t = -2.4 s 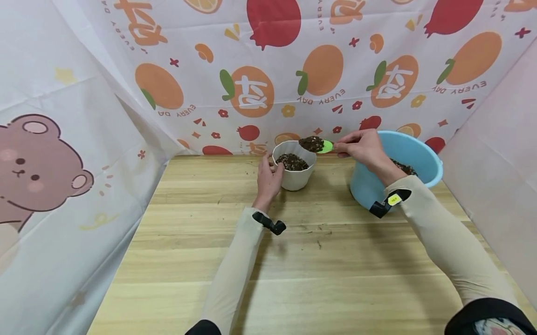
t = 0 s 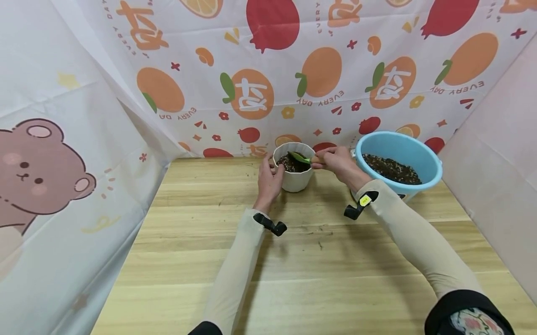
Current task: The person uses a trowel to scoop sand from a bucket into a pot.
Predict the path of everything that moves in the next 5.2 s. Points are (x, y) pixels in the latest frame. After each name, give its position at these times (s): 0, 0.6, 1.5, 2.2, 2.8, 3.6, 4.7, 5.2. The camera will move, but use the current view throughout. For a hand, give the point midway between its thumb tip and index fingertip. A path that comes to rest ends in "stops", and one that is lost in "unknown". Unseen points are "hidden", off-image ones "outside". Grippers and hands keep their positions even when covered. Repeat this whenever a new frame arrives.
small green trowel: (305, 160) (306, 157) (311, 158) (336, 145) (388, 139) (403, 160) (395, 171) (392, 171)
right hand: (303, 153) (303, 151) (308, 155) (334, 141) (385, 135) (401, 158) (390, 167) (386, 168)

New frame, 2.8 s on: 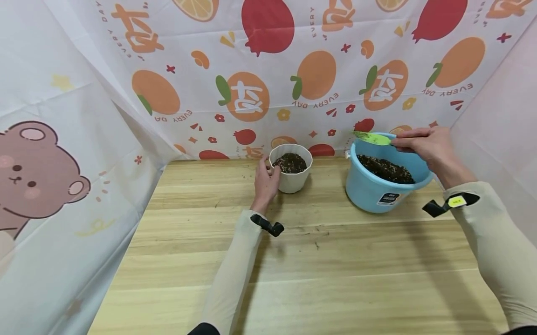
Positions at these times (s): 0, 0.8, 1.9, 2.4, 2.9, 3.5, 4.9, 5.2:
small green trowel: (382, 140) (397, 161) (388, 171) (386, 172) (384, 173) (381, 172) stops
right hand: (378, 137) (394, 158) (384, 168) (380, 168) (379, 172) (373, 172) stops

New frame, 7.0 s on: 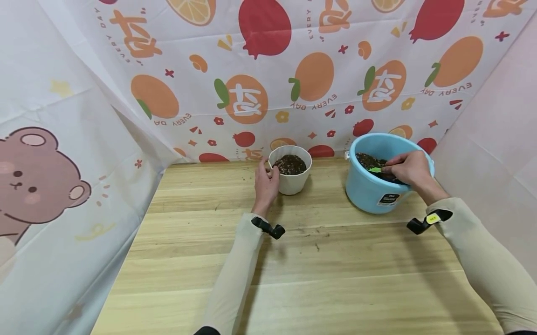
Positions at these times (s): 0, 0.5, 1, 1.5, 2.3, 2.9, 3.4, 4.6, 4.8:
small green trowel: (377, 170) (378, 169) (379, 167) (379, 165) (383, 162) (387, 160) (390, 156) (392, 150) (393, 149)
right hand: (371, 168) (371, 167) (373, 166) (374, 165) (380, 162) (383, 161) (384, 158) (386, 152) (387, 151)

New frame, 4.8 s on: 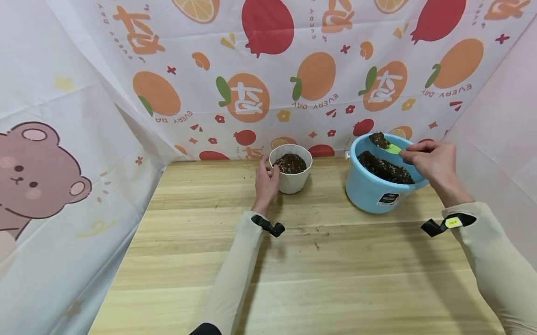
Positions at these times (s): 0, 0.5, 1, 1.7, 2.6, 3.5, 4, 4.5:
small green trowel: (394, 149) (391, 147) (381, 143) (365, 142) (343, 137) (327, 144) (319, 144) (313, 148)
right hand: (388, 151) (387, 148) (378, 145) (362, 142) (339, 140) (321, 145) (313, 148) (306, 150)

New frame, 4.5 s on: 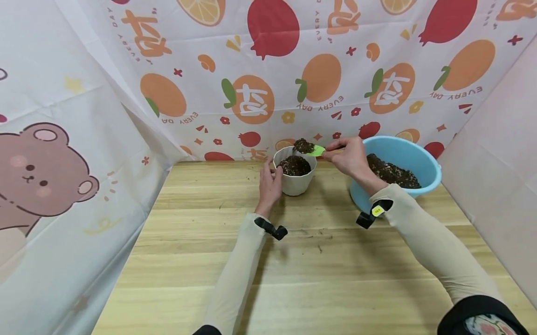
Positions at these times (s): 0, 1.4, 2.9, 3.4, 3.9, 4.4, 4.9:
small green trowel: (317, 151) (303, 162) (300, 164) (299, 161) (299, 158) stops
right hand: (310, 153) (295, 164) (291, 166) (292, 164) (292, 163) (294, 164) (296, 162)

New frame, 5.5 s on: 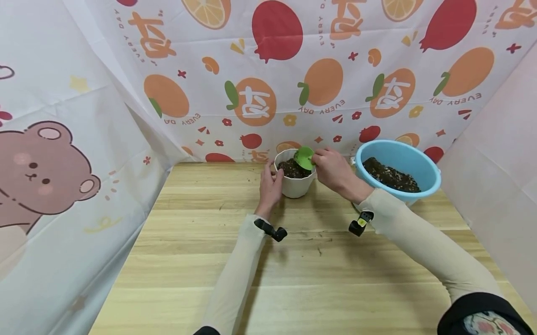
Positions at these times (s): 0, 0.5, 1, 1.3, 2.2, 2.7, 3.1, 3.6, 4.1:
small green trowel: (306, 158) (311, 152) (329, 142) (345, 141) (395, 146) (408, 154) (413, 164) (414, 172) (408, 178)
right hand: (300, 161) (305, 156) (324, 145) (342, 144) (392, 149) (405, 159) (411, 168) (413, 174) (406, 179)

